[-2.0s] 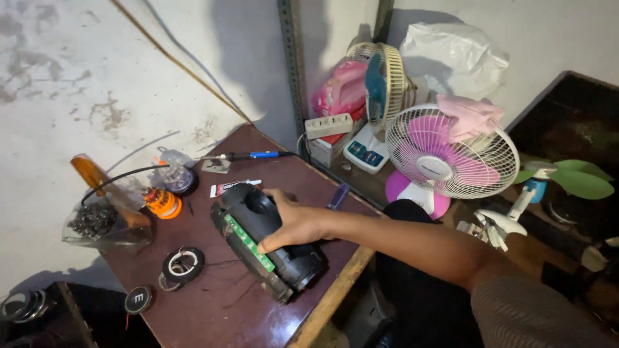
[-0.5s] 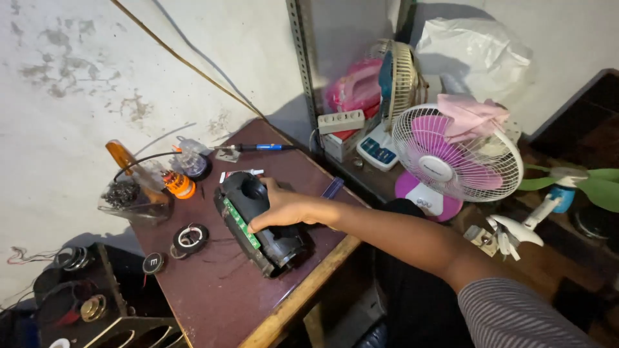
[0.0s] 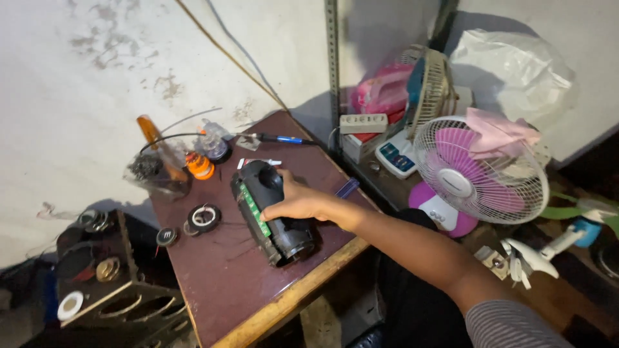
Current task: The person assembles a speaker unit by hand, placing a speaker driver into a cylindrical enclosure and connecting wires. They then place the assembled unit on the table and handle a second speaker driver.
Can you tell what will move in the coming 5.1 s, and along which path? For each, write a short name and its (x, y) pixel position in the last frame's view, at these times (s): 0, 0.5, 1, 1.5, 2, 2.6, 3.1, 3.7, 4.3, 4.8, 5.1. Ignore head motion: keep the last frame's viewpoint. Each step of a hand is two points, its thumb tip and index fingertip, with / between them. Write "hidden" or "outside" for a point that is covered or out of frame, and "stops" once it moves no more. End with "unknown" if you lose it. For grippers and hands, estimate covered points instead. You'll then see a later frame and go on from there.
black cylindrical speaker enclosure: (271, 213) (269, 211) (270, 215) (260, 212) (255, 209) (250, 208) (253, 204) (249, 205) (254, 205) stops
right hand: (259, 217)/(278, 172) (262, 218)/(275, 176) (257, 218)/(277, 174) (254, 217)/(269, 168) (265, 216)/(269, 163) (261, 225)/(261, 161) (276, 221)/(262, 167) (276, 221)/(254, 170) (285, 219)/(263, 170) (275, 229)/(256, 168) (290, 220)/(266, 168)

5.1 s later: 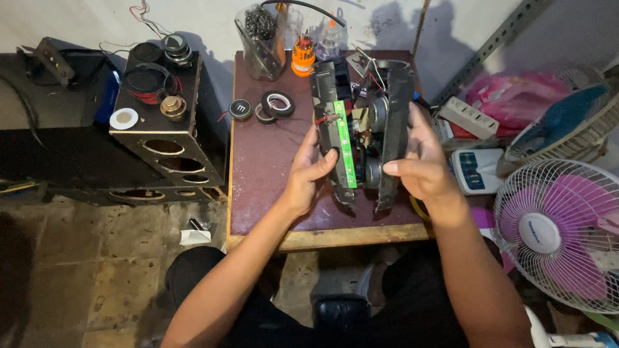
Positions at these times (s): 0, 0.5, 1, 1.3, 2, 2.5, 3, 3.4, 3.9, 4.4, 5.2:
black cylindrical speaker enclosure: (362, 133) (368, 130) (368, 133) (369, 133) (377, 141) (389, 173) (381, 169) (375, 165) (373, 160) (371, 162) (374, 152)
left hand: (338, 148)/(326, 111) (357, 174)/(333, 114) (366, 183)/(349, 130) (364, 184)/(351, 134) (384, 195)/(351, 114) (380, 199)/(356, 134) (378, 195)/(348, 128) (375, 194)/(342, 125) (371, 194)/(338, 123) (371, 193)/(338, 122) (372, 188)/(336, 117)
right hand: (385, 172)/(393, 104) (396, 173)/(394, 104) (379, 183)/(386, 115) (376, 191)/(388, 125) (381, 198)/(392, 143) (425, 177)/(426, 110) (400, 161)/(387, 121) (381, 147)/(383, 116) (404, 215)/(384, 150) (403, 203)/(385, 151) (415, 195)/(378, 137)

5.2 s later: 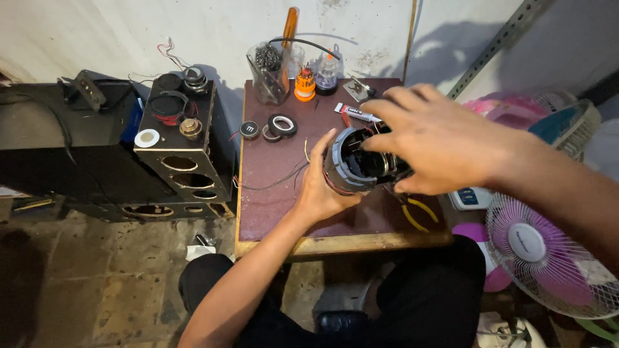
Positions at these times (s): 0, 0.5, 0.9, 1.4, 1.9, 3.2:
black cylindrical speaker enclosure: (364, 160) (369, 158) (370, 159) (371, 160) (370, 159) (351, 141)
round black speaker driver: hidden hidden hidden (362, 127) (361, 114) (346, 132)
right hand: (399, 194)/(365, 146) (371, 110)/(369, 114) (335, 106)/(344, 130) (347, 131)/(344, 133) (352, 117)/(343, 103) (358, 183)/(368, 98)

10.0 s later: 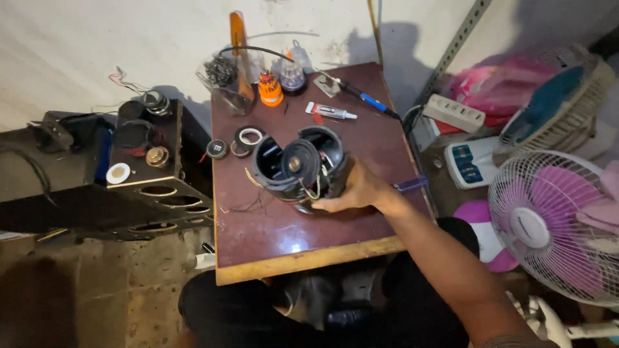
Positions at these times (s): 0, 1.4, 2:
black cylindrical speaker enclosure: (301, 167) (306, 141) (331, 146)
round black speaker driver: (300, 162) (299, 140) (324, 143)
right hand: (315, 208)/(309, 177) (316, 185)/(311, 145) (327, 187)/(319, 139)

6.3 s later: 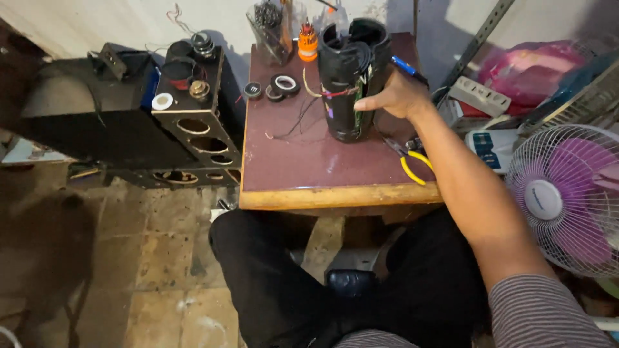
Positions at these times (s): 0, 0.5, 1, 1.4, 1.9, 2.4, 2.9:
black cylindrical speaker enclosure: (351, 80) (355, 82) (357, 90) (353, 84) (337, 90) (323, 98) (322, 117)
round black speaker driver: (356, 50) (358, 53) (359, 70) (356, 67) (332, 80) (288, 94) hidden
right hand: (355, 105)/(349, 61) (359, 105)/(346, 72) (350, 125)/(361, 72) (357, 124)/(366, 75) (347, 128)/(344, 69) (336, 132)/(326, 76) (329, 148)/(315, 95)

